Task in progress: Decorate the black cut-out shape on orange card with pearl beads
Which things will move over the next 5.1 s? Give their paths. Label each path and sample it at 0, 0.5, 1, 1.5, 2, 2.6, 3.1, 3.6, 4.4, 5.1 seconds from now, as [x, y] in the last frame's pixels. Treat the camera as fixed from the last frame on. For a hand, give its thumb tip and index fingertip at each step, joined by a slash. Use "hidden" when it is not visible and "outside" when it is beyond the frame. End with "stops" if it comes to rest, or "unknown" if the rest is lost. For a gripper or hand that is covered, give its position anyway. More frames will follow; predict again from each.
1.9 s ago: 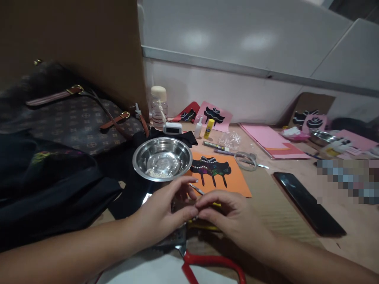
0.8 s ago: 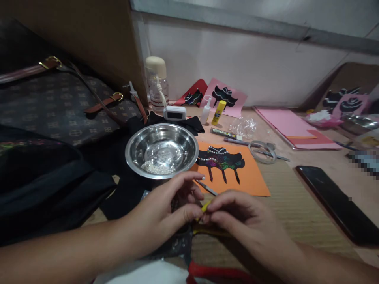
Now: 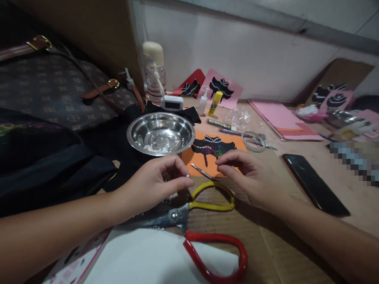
large scissors with yellow and red handles: [181, 217] [181, 222] [175, 234] stops
metal tweezers: [204, 173] [204, 173] [206, 173] [210, 176] [212, 176] [214, 175] [214, 175] [214, 175] [214, 175] [224, 171]
left hand: [196, 181]/[185, 180] [198, 194]/[201, 178] [193, 188]/[201, 175] [194, 186]/[202, 172] [202, 209]/[216, 175] [189, 192]/[200, 173] stops
right hand: [219, 165]/[217, 166] [227, 198]/[217, 186] [208, 175]/[207, 170] [217, 173]/[215, 171] [213, 175]/[212, 174] [220, 145]/[217, 145] [215, 147]/[213, 149] [217, 148]/[212, 149] [218, 151]/[211, 152] [227, 172]/[220, 173]

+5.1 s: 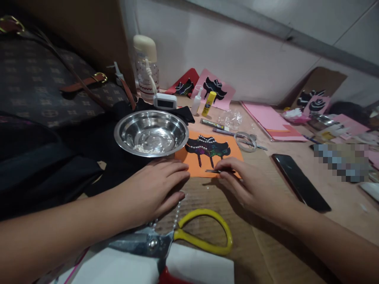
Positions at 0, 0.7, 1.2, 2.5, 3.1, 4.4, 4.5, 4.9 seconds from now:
metal tweezers: [218, 171] [215, 189] [217, 187] [217, 186] hidden [217, 179] stops
left hand: [183, 193]/[191, 176] [189, 193]/[206, 174] [202, 196]/[218, 184] [202, 186]/[214, 172] [208, 184]/[217, 166] [201, 191]/[206, 175] stops
right hand: [220, 172]/[214, 174] [218, 186]/[218, 190] [218, 186]/[216, 189] [218, 183]/[217, 186] [212, 188]/[211, 188] [211, 147]/[208, 147] stops

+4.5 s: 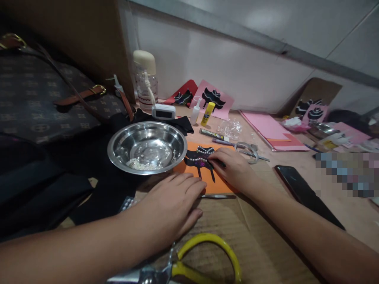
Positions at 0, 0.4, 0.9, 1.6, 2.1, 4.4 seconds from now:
clear sheet of adhesive pearl beads: [130, 204] [130, 204] [130, 204] [130, 204] [130, 204] [172, 232]
left hand: [201, 210]/[205, 193] [201, 209]/[206, 192] [200, 209]/[205, 193] [200, 209]/[205, 193] [195, 199]/[201, 199] [149, 242]/[164, 241]
right hand: [210, 160]/[208, 161] [211, 160]/[208, 162] [216, 163]/[211, 163] [215, 166]/[207, 165] [218, 167]/[209, 163] unknown

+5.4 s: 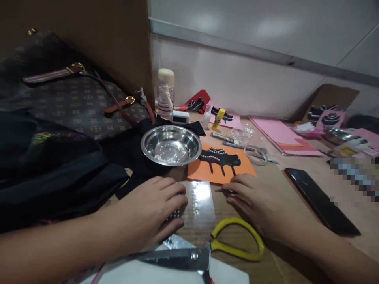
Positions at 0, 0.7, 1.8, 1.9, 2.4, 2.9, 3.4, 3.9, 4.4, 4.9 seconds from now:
metal tweezers: [226, 190] [203, 212] [204, 214] [204, 215] [202, 213] [201, 215] [202, 205] [200, 202] stops
left hand: [183, 219]/[189, 204] [182, 223]/[192, 221] [181, 218]/[188, 220] stops
right hand: [230, 195]/[225, 195] [209, 211]/[201, 215] [211, 221]/[201, 216] [209, 219]/[202, 215] [209, 215]/[201, 216] [207, 216]/[200, 217] [207, 210]/[199, 207] [205, 206]/[198, 204] stops

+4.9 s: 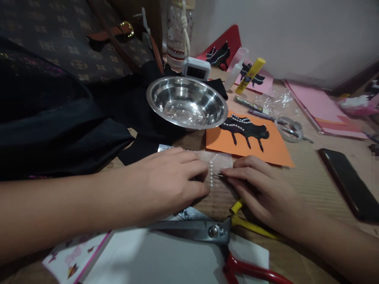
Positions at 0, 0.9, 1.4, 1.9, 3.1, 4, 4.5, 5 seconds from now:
metal tweezers: [220, 175] [218, 171] [221, 168] [217, 165] [216, 163] [217, 165] [220, 187] [218, 189]
left hand: [199, 194]/[205, 194] [198, 195]/[203, 194] [200, 194]/[205, 194] [199, 197]/[206, 194] [201, 192]/[202, 182] stops
right hand: [231, 181]/[220, 176] [229, 178]/[216, 172] [232, 176]/[219, 167] [231, 174]/[216, 165] [229, 174]/[214, 166] [231, 174]/[215, 165] [232, 194]/[221, 188] [228, 197]/[218, 193]

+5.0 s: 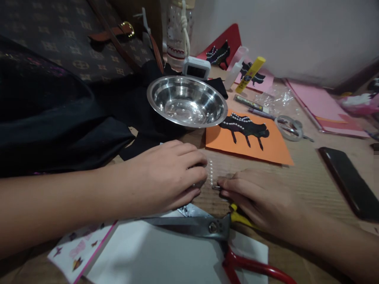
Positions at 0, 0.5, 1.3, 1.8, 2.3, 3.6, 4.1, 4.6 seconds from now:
left hand: [199, 189]/[202, 182] [199, 190]/[201, 182] [200, 191]/[204, 187] [199, 197]/[208, 196] [198, 197]/[207, 197] unknown
right hand: [228, 194]/[218, 191] [227, 192]/[220, 189] [224, 192]/[222, 193] [225, 193]/[221, 192] [226, 195]/[221, 196] [225, 193]/[222, 192] [223, 193]/[219, 190] [224, 191]/[225, 195]

